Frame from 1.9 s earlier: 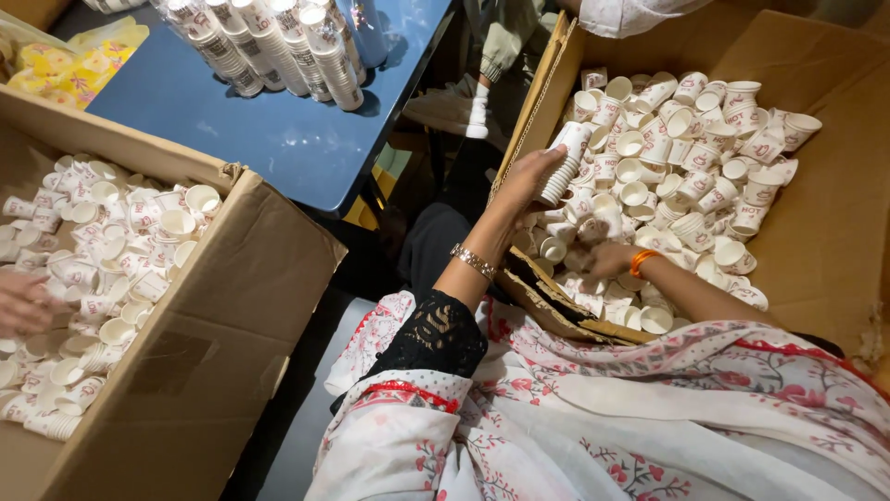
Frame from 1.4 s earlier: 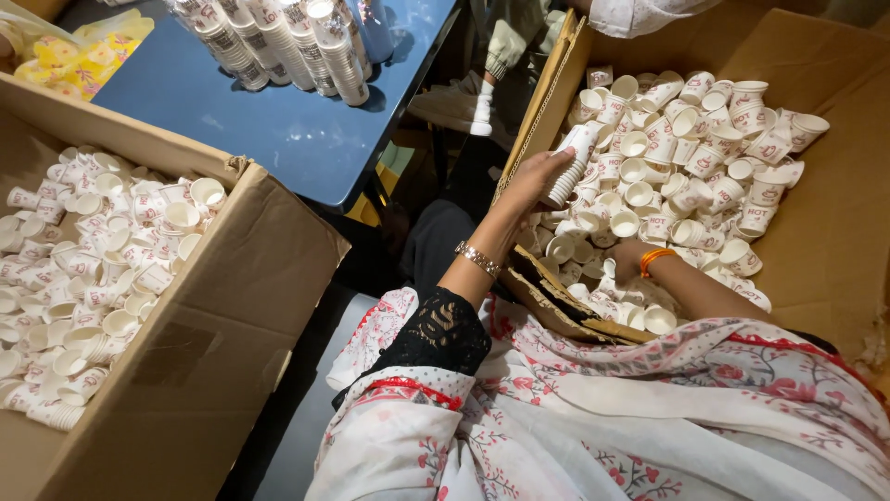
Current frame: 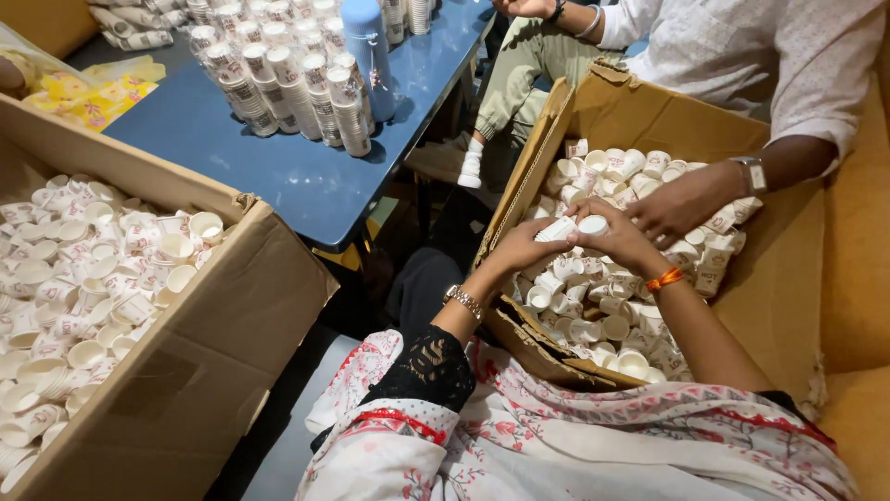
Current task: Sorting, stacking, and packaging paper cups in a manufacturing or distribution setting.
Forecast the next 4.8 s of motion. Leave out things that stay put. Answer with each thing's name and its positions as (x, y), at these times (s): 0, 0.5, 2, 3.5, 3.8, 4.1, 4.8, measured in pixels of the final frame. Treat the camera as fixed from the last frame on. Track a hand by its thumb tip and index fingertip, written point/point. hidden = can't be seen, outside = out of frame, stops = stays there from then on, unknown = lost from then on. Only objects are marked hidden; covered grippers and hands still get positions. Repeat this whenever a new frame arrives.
left hand: (572, 244)/(566, 223) (564, 222)/(561, 212) (548, 200)/(556, 207) (573, 232)/(573, 246) (569, 226)/(572, 223) (562, 220)/(566, 229) (555, 214)/(562, 222)
right hand: (573, 231)/(581, 225) (578, 200)/(564, 190) (540, 339)/(548, 338) (600, 220)/(608, 185) (599, 201)/(569, 195) (546, 321)/(537, 301) (552, 316)/(556, 306)

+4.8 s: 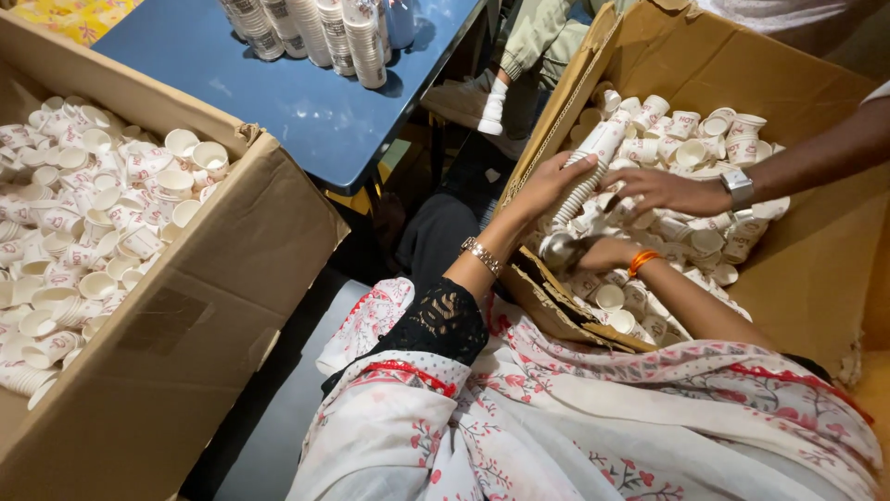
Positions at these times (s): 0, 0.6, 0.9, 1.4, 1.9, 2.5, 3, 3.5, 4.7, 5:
tall stack of white paper cups: (588, 170) (590, 175) (598, 189) (546, 130) (338, 90) (316, 102) (307, 92) (330, 104) stops
left hand: (592, 159)/(596, 168) (593, 160)/(608, 169) (602, 180)/(605, 188) (538, 135)/(549, 120) (363, 109)/(316, 89) (267, 213)/(328, 202) (134, 405)/(227, 375) (287, 275)/(284, 256) (314, 300)/(312, 283) (316, 294)/(312, 280)
right hand: (570, 270)/(573, 259) (629, 161)/(673, 118) (647, 151)/(650, 124) (618, 169)/(599, 162) (569, 206)/(553, 187) (314, 124)/(309, 81) (278, 109)/(271, 57) (183, 190)/(196, 182) (214, 198)/(234, 203) (223, 206)/(230, 201)

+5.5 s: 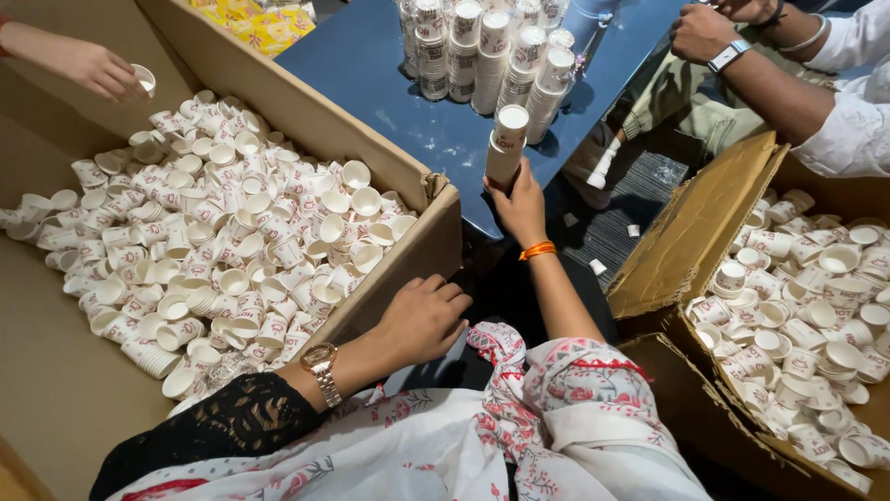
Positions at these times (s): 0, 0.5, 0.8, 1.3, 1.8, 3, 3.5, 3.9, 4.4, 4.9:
stack of white paper cups: hidden hidden hidden hidden (352, 199) (359, 196) (365, 202) (369, 210) (367, 219) (335, 213)
left hand: (463, 326)/(462, 306) (464, 318)/(468, 295) (406, 248)/(400, 232) (350, 245)/(327, 208) (354, 206)/(350, 192) (341, 189)/(339, 172) (335, 225)/(334, 219) (369, 275)/(362, 246) (359, 252)/(355, 242) (297, 224)/(302, 234)
right hand: (482, 180)/(512, 150) (416, 177)/(413, 161) (371, 204)/(375, 186) (380, 237)/(378, 194) (359, 220)/(343, 170) (361, 226)/(350, 188) (374, 219)/(360, 176) (380, 228)/(362, 191) (388, 228)/(365, 201) (350, 243)/(301, 194)

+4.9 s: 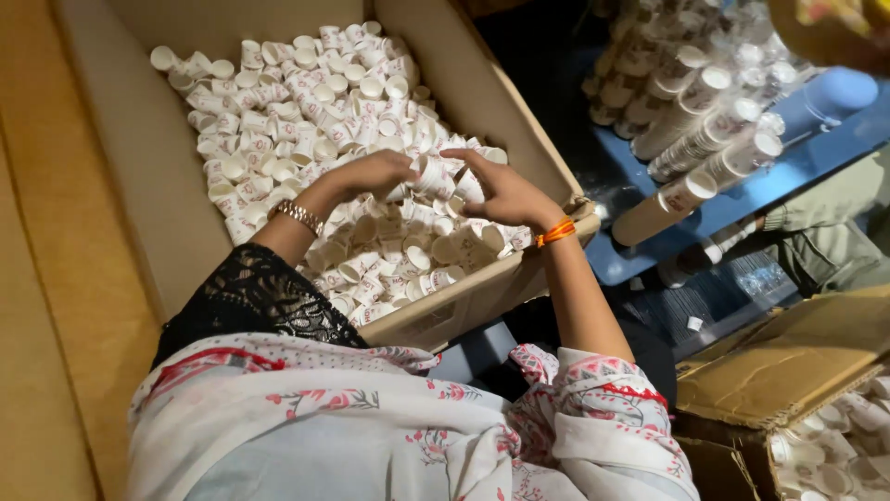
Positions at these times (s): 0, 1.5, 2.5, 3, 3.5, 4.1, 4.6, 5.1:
stack of white paper cups: (456, 181) (461, 162) (450, 172) (452, 211) (447, 229) (435, 160) (417, 178) (415, 182)
left hand: (413, 176)/(411, 187) (423, 158)/(420, 132) (427, 150)/(437, 135) (435, 268)/(428, 256) (435, 252)/(443, 238) (410, 138)/(393, 112) (395, 150)/(376, 137) (403, 159)/(388, 146)
right hand: (463, 216)/(442, 151) (451, 188)/(451, 141) (448, 204)/(443, 140) (454, 225)/(447, 188) (450, 245)/(442, 212) (451, 190)/(452, 141) (436, 226)/(423, 160) (430, 220)/(421, 163)

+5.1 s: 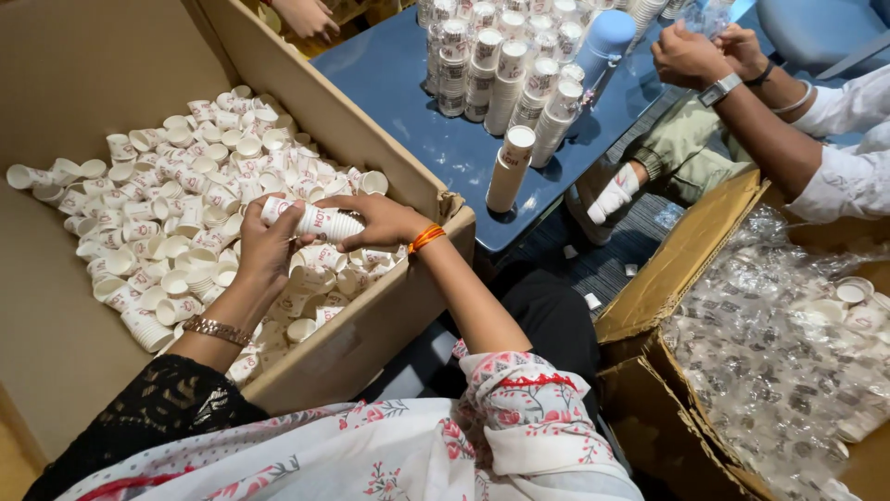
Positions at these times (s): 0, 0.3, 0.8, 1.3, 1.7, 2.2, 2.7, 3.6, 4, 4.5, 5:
stack of white paper cups: (317, 221) (330, 225) (347, 198) (358, 180) (339, 214) (337, 210) (333, 208) (327, 218) (335, 207) (338, 216) (347, 189)
left hand: (299, 204)/(283, 197) (315, 212)/(309, 209) (310, 217)/(300, 220) (365, 255)/(358, 241) (354, 249)/(339, 225) (350, 247)/(329, 221) (349, 244)/(313, 190) (347, 229)/(328, 202) (343, 264)/(337, 257) (350, 295)/(342, 283) (301, 203)/(327, 220)
right hand: (341, 251)/(316, 203) (342, 252)/(320, 206) (338, 224)/(345, 181) (340, 201)/(364, 168) (334, 221)/(343, 195) (341, 241)/(332, 169) (336, 234)/(336, 174) (336, 244)/(329, 196) (340, 240)/(338, 198) (349, 247)/(350, 210) (363, 217)/(373, 187)

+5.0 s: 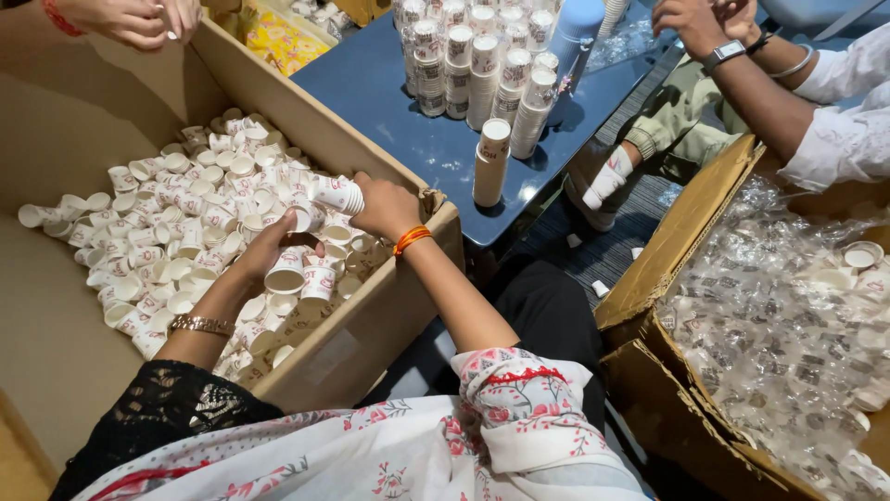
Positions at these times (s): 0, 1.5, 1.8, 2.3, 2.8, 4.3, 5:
stack of white paper cups: (335, 193) (326, 212) (322, 218) (319, 218) (318, 215) (318, 220) (541, 160)
white paper cup: (285, 273) (252, 237) (268, 235) (288, 252) (279, 242) hidden hidden
left hand: (290, 211)/(319, 226) (221, 188)/(234, 196) (255, 190)/(257, 193) (285, 206)/(296, 204) (276, 202)/(281, 178) (337, 234)/(309, 199) (423, 301)/(426, 254)
right hand: (353, 220)/(360, 190) (342, 244)/(343, 206) (336, 253)/(327, 216) (333, 249)/(324, 209) (341, 248)/(330, 212) (344, 258)/(321, 206) (514, 180)/(543, 159)

